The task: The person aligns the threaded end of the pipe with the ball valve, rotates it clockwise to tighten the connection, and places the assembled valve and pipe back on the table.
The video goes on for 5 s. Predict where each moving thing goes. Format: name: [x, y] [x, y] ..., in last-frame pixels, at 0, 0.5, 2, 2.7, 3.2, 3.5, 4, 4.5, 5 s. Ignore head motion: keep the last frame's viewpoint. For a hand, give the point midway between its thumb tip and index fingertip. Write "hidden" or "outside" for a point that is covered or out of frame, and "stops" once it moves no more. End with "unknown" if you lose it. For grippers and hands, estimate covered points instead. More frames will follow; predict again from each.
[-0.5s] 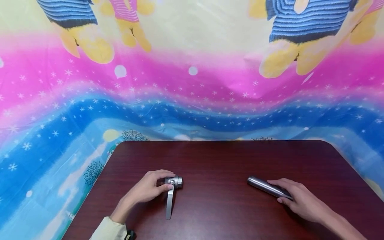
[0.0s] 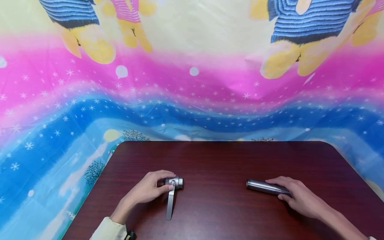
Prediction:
metal ball valve with lever handle: [173, 185] [173, 185] [171, 184] [170, 177] [174, 176] [177, 175] [186, 177] [195, 177] [198, 174]
threaded steel pipe: [269, 189] [269, 189] [262, 188] [259, 181] [254, 179] [250, 178] [244, 177] [240, 176] [236, 174]
left hand: [176, 182] [174, 182] [173, 181] [173, 175] [177, 174] [180, 173] [189, 175] [197, 174] [201, 171]
right hand: [274, 190] [274, 190] [267, 188] [263, 182] [257, 179] [254, 178] [249, 177] [245, 176] [240, 175]

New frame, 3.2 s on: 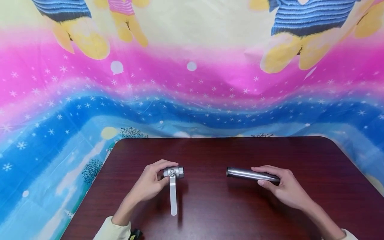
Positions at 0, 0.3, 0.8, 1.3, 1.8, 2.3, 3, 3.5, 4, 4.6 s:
metal ball valve with lever handle: [173, 175] [176, 174] [185, 175] [194, 175] [197, 172] stops
threaded steel pipe: [253, 176] [250, 175] [244, 174] [240, 173] [235, 172] stops
left hand: [176, 172] [179, 171] [188, 173] [196, 172] [200, 169] stops
right hand: [257, 176] [254, 175] [248, 174] [245, 173] [240, 172] [240, 169] [239, 166] [238, 169] stops

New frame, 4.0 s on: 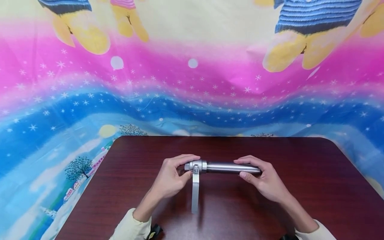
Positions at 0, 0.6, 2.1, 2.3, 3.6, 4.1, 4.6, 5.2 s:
threaded steel pipe: [234, 168] [233, 169] [228, 165] stops

